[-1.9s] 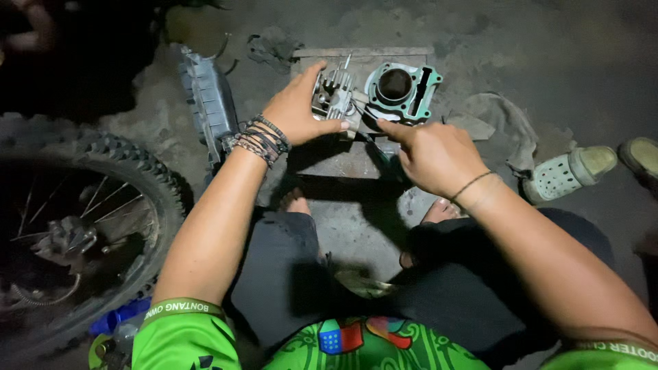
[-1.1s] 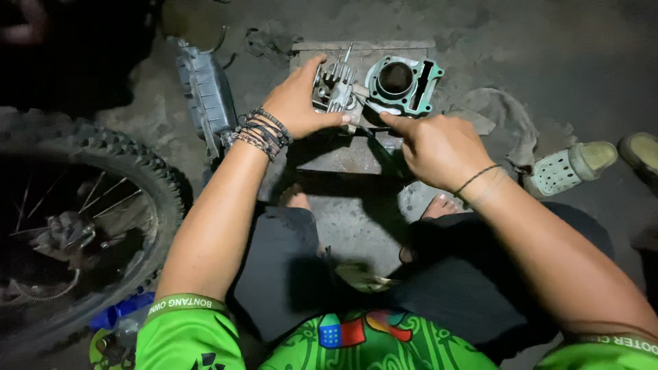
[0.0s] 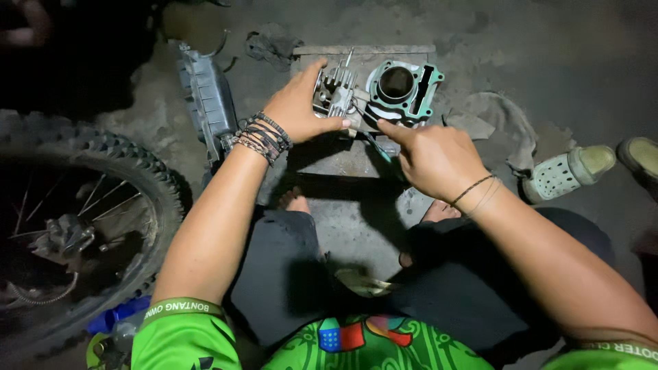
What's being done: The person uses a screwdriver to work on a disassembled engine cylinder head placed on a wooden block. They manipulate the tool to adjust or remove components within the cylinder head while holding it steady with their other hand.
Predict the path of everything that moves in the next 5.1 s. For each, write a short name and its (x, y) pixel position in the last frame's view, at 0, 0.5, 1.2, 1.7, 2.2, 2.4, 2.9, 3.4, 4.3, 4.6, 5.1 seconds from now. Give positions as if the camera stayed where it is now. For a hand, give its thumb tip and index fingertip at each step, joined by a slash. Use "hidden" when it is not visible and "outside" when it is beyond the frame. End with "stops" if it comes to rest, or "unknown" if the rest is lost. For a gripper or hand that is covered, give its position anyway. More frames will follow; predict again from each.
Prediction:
right hand: (409, 150)/(381, 121) (404, 152)/(380, 120) (411, 150)/(382, 123) (406, 137)/(376, 120) (413, 124)/(379, 117) (409, 131)/(378, 118) (403, 130)/(378, 118) (409, 136)/(378, 122) (423, 136)/(388, 117) (423, 140)/(385, 118) (420, 146)/(387, 123)

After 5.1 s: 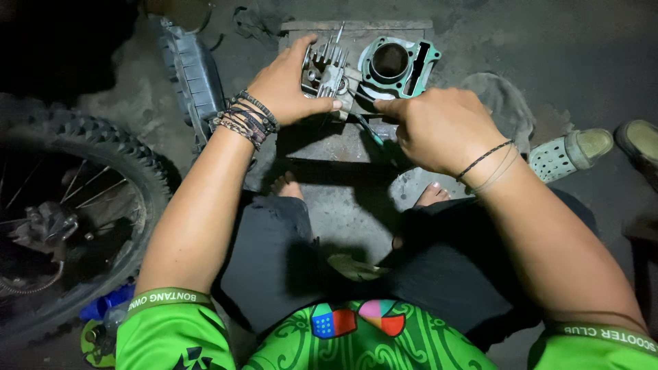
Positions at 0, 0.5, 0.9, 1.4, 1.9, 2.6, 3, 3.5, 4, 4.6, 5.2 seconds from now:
finned silver engine cylinder head: (327, 77) (321, 88) (321, 88) (326, 83) (324, 85) (304, 82) (304, 91) (306, 88) (301, 74) (297, 64) (302, 62)
long thin metal screwdriver: (382, 105) (395, 100) (397, 103) (399, 101) (403, 101) (402, 110) (391, 115) (386, 120) (387, 119) (384, 120) (374, 117)
left hand: (339, 107)/(315, 35) (301, 50)/(287, 15) (280, 55)/(271, 32) (361, 108)/(305, 35) (337, 95)/(308, 30) (301, 88)/(291, 31) (290, 109)/(307, 50) (292, 90)/(301, 40) (283, 60)/(291, 19) (298, 64)/(283, 24) (295, 41)/(280, 6)
right hand: (413, 130)/(379, 105) (426, 121)/(391, 98) (427, 124)/(396, 97) (428, 122)/(396, 94) (427, 123)/(402, 92) (426, 129)/(395, 99) (418, 138)/(382, 108) (416, 140)/(381, 114) (418, 139)/(381, 112) (413, 139)/(380, 112) (390, 133)/(363, 105)

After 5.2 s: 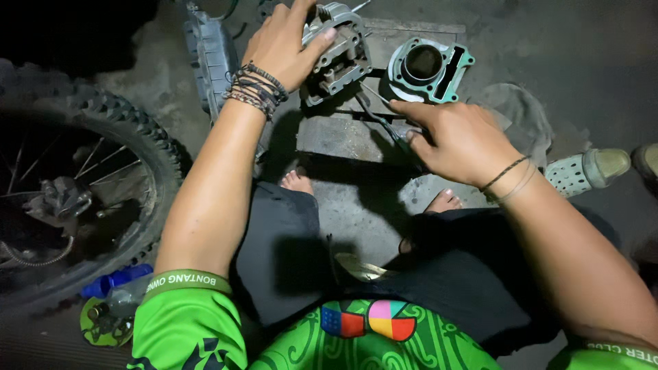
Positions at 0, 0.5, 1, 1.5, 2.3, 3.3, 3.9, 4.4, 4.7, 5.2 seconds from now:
long thin metal screwdriver: (404, 116) (402, 118) (406, 103) (404, 100) (398, 108) (401, 104) (405, 100) (403, 100) (399, 107) (396, 108)
left hand: (330, 33)/outside (326, 31)/(319, 6) (329, 32)/(318, 8) (333, 35)/(323, 6) stops
right hand: (419, 134)/(392, 104) (415, 158)/(398, 107) (418, 110)/(411, 105) (412, 100)/(436, 122) (402, 110)/(427, 130) (405, 116)/(425, 129) (411, 112)/(427, 123) (409, 116)/(426, 125) (406, 114)/(423, 126) (402, 115)/(419, 128)

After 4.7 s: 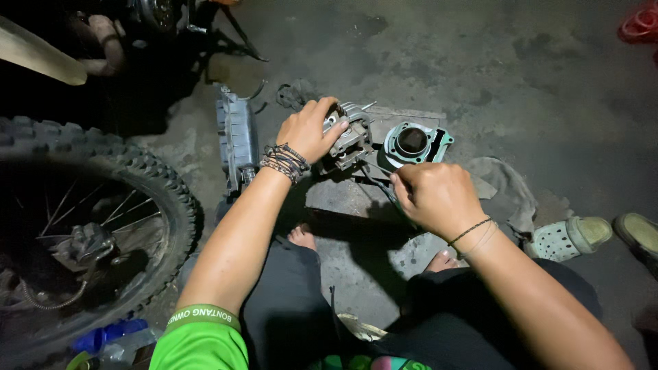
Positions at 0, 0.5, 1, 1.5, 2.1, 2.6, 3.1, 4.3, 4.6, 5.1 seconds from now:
finned silver engine cylinder head: (343, 138) (343, 139) (346, 139) (347, 141) (341, 156) (342, 165) stops
long thin metal screwdriver: (393, 175) (390, 176) (394, 175) (400, 168) (414, 197) (406, 210) (404, 213) stops
left hand: (343, 122)/(335, 101) (343, 124)/(335, 102) (350, 129)/(339, 104) (353, 130)/(336, 112) (343, 145)/(323, 121) (350, 155)/(330, 123) (353, 154)/(335, 120) (350, 152)/(332, 121) stops
right hand: (398, 180)/(413, 190) (395, 181)/(409, 192) (399, 182)/(413, 193) (403, 174)/(418, 183) (422, 206)/(415, 198) (421, 223)/(400, 208) (421, 222)/(399, 210) (410, 223)/(398, 211) stops

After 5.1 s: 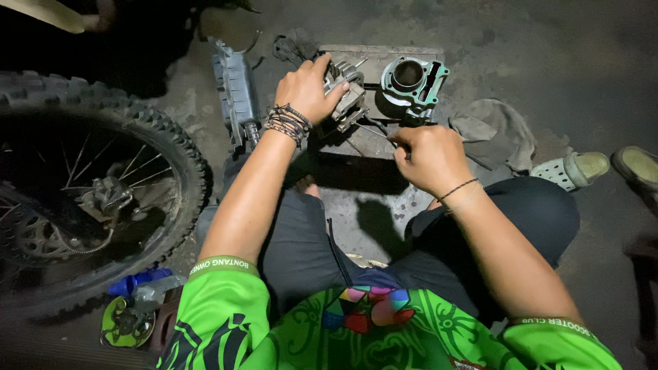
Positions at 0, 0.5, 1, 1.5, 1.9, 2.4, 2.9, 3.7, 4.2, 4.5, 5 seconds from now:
right hand: (404, 149)/(392, 141) (402, 149)/(391, 141) (392, 147)/(385, 139) (395, 147)/(386, 139) (396, 149)/(391, 141) (396, 146)/(395, 143) (409, 139)/(397, 132) (407, 143)/(400, 134) (404, 145)/(396, 139) (410, 142)/(397, 135) (424, 134)/(405, 134)

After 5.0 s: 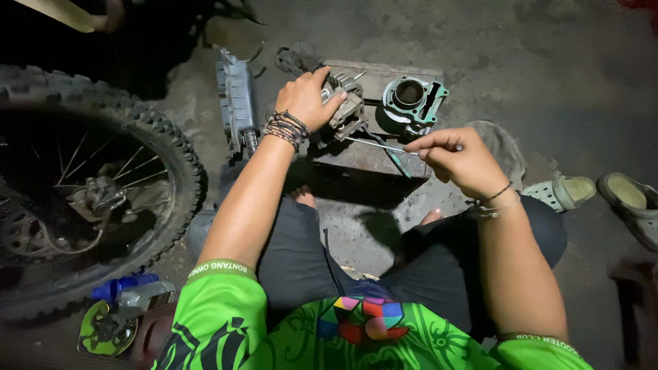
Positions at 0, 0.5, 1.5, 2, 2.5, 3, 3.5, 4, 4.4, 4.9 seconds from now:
long thin metal screwdriver: (405, 151) (404, 144) (393, 152) (395, 152) (390, 158) (387, 159) (388, 158) (386, 160) (386, 158) (385, 153)
right hand: (424, 151)/(406, 150) (412, 155)/(396, 147) (400, 161)/(388, 148) (406, 160)/(392, 150) (396, 166)/(382, 159) (386, 167)/(388, 164) (390, 167)/(392, 168) (392, 169)/(392, 169) (388, 167)/(382, 156) (386, 169)/(390, 166)

